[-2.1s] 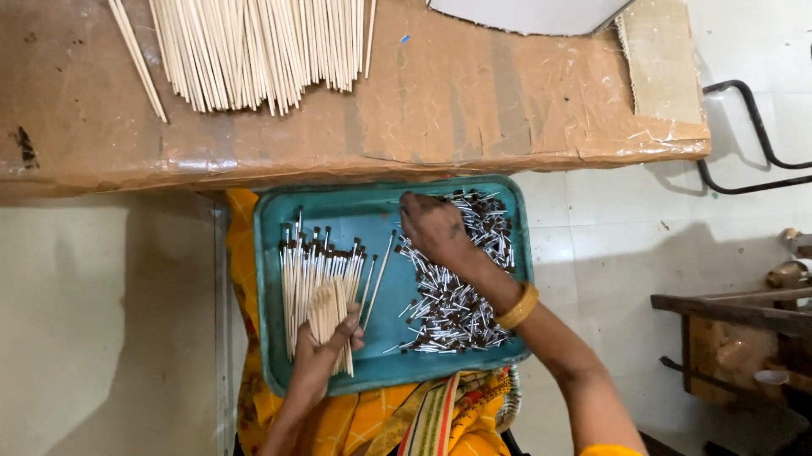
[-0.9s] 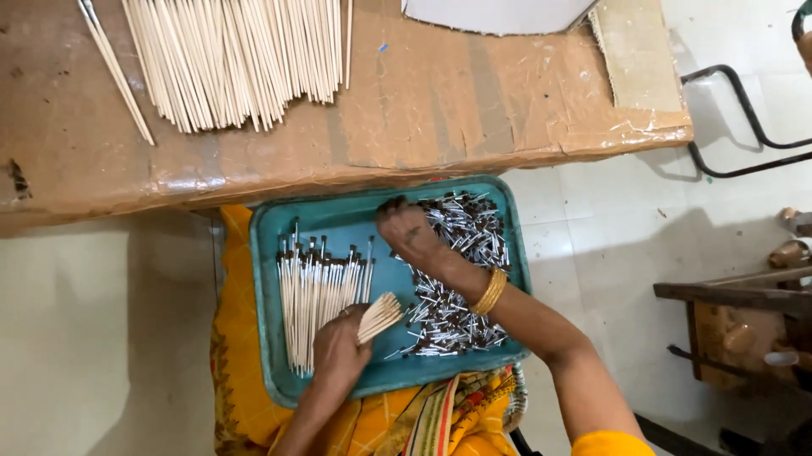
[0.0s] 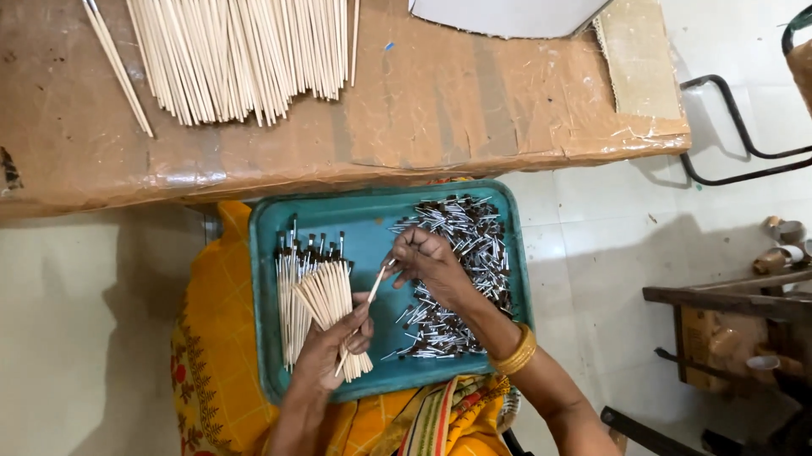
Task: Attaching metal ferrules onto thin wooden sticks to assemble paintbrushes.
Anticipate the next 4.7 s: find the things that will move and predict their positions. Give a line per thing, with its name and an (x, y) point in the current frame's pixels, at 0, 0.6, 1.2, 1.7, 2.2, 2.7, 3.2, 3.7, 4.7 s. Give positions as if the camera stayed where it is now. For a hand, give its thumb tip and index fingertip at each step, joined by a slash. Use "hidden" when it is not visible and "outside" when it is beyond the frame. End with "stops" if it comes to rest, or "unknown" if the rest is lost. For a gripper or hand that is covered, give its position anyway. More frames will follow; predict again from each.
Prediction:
bundle of wooden sticks: (334, 317) (349, 332) (323, 317) (328, 322) (330, 311) (306, 324) (324, 322) (353, 338) (336, 320)
thin wooden stick: hidden hidden hidden (352, 324) (365, 314) hidden hidden hidden hidden
thin wooden stick: hidden hidden hidden hidden hidden hidden (353, 324) (369, 311) hidden
metal ferrule with bristles: (388, 263) (385, 280) hidden hidden hidden hidden hidden hidden hidden
metal ferrule with bristles: hidden hidden hidden (373, 243) (373, 243) (350, 238) (379, 268) (387, 282) hidden
left hand: (360, 312)/(366, 299) (347, 338)/(348, 316) (343, 323)/(347, 314) (354, 318)/(357, 307) (369, 317)/(370, 314) (328, 324)/(333, 319) (351, 316)/(356, 305) (354, 331)/(352, 323) (365, 316)/(365, 307)
right hand: (399, 247)/(397, 253) (392, 267)/(390, 270) (399, 239)/(393, 230) (394, 244)/(396, 240) (388, 269)/(388, 276) (366, 251)/(363, 238) (388, 256)/(386, 259) (386, 276)/(388, 283) (396, 259)/(395, 266)

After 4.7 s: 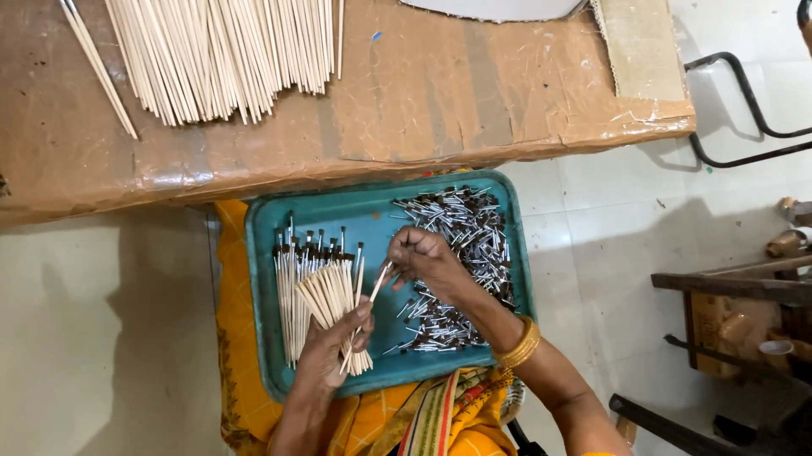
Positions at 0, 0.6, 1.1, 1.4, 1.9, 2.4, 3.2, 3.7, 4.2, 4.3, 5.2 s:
bundle of wooden sticks: (335, 314) (335, 319) (332, 310) (337, 312) (370, 327) (366, 323) (335, 310) (342, 308) (342, 317) (342, 312) (316, 318)
thin wooden stick: (363, 317) (366, 295) hidden hidden hidden hidden hidden hidden hidden hidden hidden
thin wooden stick: hidden hidden (359, 312) (367, 310) (375, 301) (373, 298) hidden hidden hidden hidden hidden
metal ferrule with bristles: hidden hidden (387, 255) (397, 260) (391, 273) (389, 269) hidden hidden hidden hidden hidden
left hand: (364, 310)/(364, 301) (345, 324)/(343, 311) (357, 308)/(364, 294) (363, 310)/(370, 299) (369, 316)/(369, 298) (367, 322)/(369, 301) (352, 317)/(354, 309) (366, 304)/(370, 290) (367, 311)/(369, 302) (370, 311)/(370, 304) (343, 310)/(347, 303)
right hand: (393, 252)/(393, 259) (401, 232)/(395, 223) (393, 242)/(393, 248) (403, 246)/(400, 253) (393, 260)/(393, 264) (393, 260)/(397, 262) (408, 212)/(410, 207) (402, 250)/(396, 256) (404, 255)/(403, 261) (400, 262)/(401, 267) (385, 235)/(387, 232)

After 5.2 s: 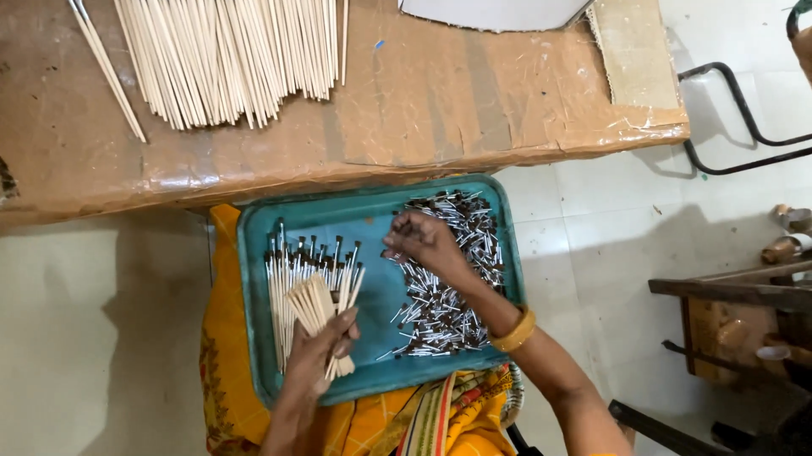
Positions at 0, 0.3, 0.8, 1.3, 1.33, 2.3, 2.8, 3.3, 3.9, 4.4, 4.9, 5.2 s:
bundle of wooden sticks: (320, 320) (334, 315) (338, 313) (368, 342) (364, 341) (341, 315) (343, 314) (355, 316) (338, 313) (321, 317) (342, 315) (366, 318)
thin wooden stick: (346, 317) (364, 318) (373, 311) (372, 317) (370, 314) hidden hidden hidden hidden hidden hidden hidden
thin wooden stick: hidden hidden hidden hidden hidden hidden hidden hidden hidden (350, 311) (374, 315) (382, 306)
left hand: (347, 313)/(350, 306) (362, 312)/(365, 303) (372, 315)/(370, 305) (364, 342)/(363, 321) (359, 342)/(359, 321) (367, 315)/(372, 303) (376, 316)/(377, 308) (380, 316)/(386, 314) (332, 326)/(326, 303) (354, 310)/(351, 293) (375, 312)/(379, 300) (380, 323)/(380, 306)
right hand: (389, 239)/(391, 236) (398, 251)/(399, 255) (397, 267)/(399, 271) (393, 282)/(394, 288) (393, 276)/(394, 279) (405, 254)/(401, 257) (405, 265)/(405, 271) (414, 272)/(412, 272) (415, 242)/(406, 232) (401, 229)/(406, 224) (413, 249)/(412, 258) (403, 266)/(404, 275)

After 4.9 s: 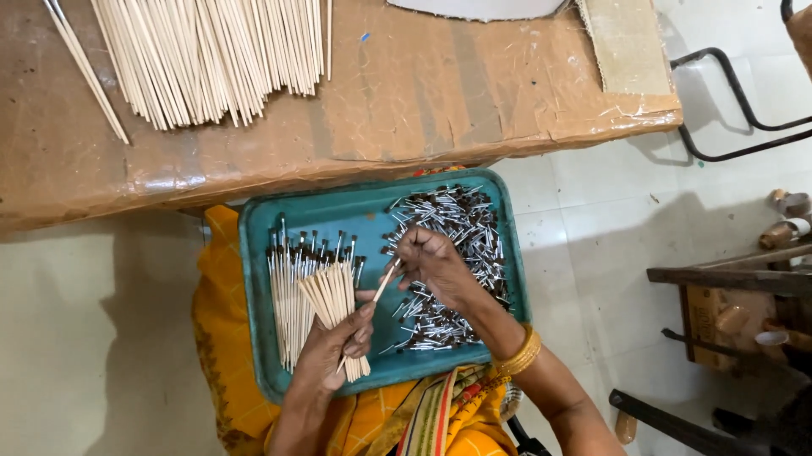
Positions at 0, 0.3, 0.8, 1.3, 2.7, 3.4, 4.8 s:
bundle of wooden sticks: (335, 314) (359, 316) (313, 316) (330, 313) (336, 310) (313, 322) (358, 328)
metal ferrule with bristles: (397, 262) (392, 274) (374, 274) hidden hidden hidden hidden
left hand: (368, 310)/(372, 297) (373, 321)/(373, 303) (335, 327)/(339, 315) (358, 312)/(363, 305) (362, 310)/(368, 299) (332, 322)/(337, 315) (352, 332)/(355, 303)
right hand: (405, 245)/(404, 254) (395, 263)/(397, 271) (399, 225)/(388, 210) (398, 247)/(398, 253) (397, 254)/(396, 259) (391, 228)/(384, 214) (379, 271)/(377, 278)

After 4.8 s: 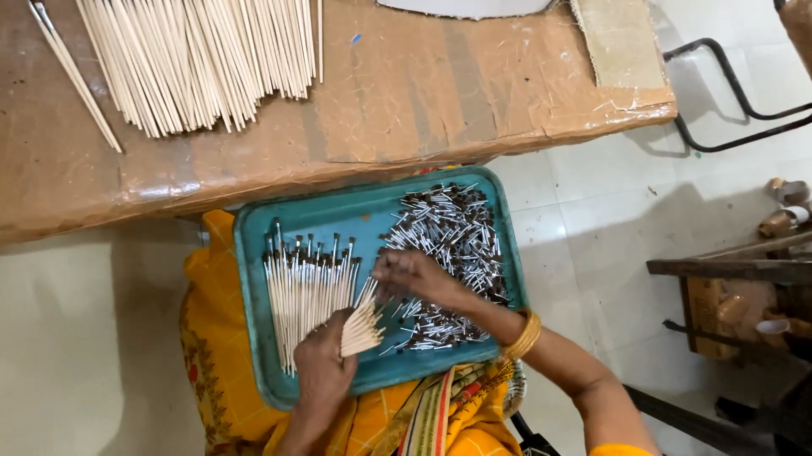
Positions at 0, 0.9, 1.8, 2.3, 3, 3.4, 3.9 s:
bundle of wooden sticks: (358, 332) (327, 322) (357, 325) (359, 340) (329, 324) (356, 327) (326, 324)
thin wooden stick: hidden (351, 324) (376, 301) (364, 310) hidden hidden hidden
thin wooden stick: hidden hidden hidden hidden (356, 323) (369, 308) hidden
left hand: (352, 336)/(354, 308) (351, 318)/(352, 316) (373, 321)/(368, 314) (360, 338)/(359, 317) (355, 317)/(361, 302) (367, 326)/(367, 304) (343, 331)/(348, 321)
right hand: (377, 275)/(375, 281) (391, 259)/(388, 261) (394, 265)/(392, 270) (378, 274)/(382, 281) (390, 250)/(387, 254) (382, 271)/(386, 277) (412, 236)/(399, 227)

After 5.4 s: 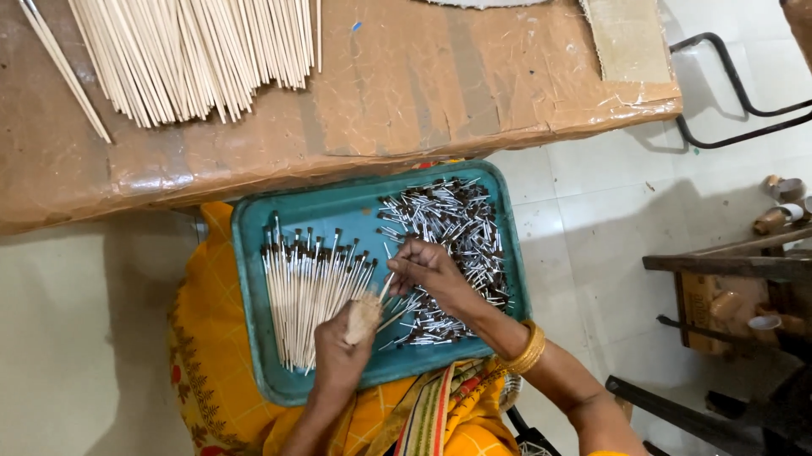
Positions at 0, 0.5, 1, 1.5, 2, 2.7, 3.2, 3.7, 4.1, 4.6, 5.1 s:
bundle of wooden sticks: (362, 319) (321, 321) (334, 317) (355, 330) (326, 315) (325, 320) (357, 324) (322, 322) (333, 324) (335, 324) (355, 336)
thin wooden stick: hidden hidden hidden hidden hidden (352, 320) (371, 304) hidden hidden hidden hidden
thin wooden stick: hidden hidden hidden hidden hidden hidden hidden hidden (362, 326) (366, 324) (368, 309)
left hand: (373, 319)/(374, 301) (339, 321)/(346, 316) (365, 312)/(366, 307) (353, 337)/(353, 311) (342, 317)/(332, 297) (348, 316)/(353, 299) (365, 323)/(364, 299) (340, 328)/(346, 318) (363, 319)/(364, 312) (365, 323)/(370, 312) (350, 342)/(355, 317)
right hand: (395, 263)/(396, 269) (401, 253)/(395, 244) (400, 251)/(400, 255) (378, 265)/(384, 274) (408, 233)/(407, 230) (387, 246)/(389, 246) (387, 267)/(396, 269) (406, 248)/(397, 242) (396, 253)/(395, 261) (405, 259)/(406, 267) (390, 275)/(391, 273)

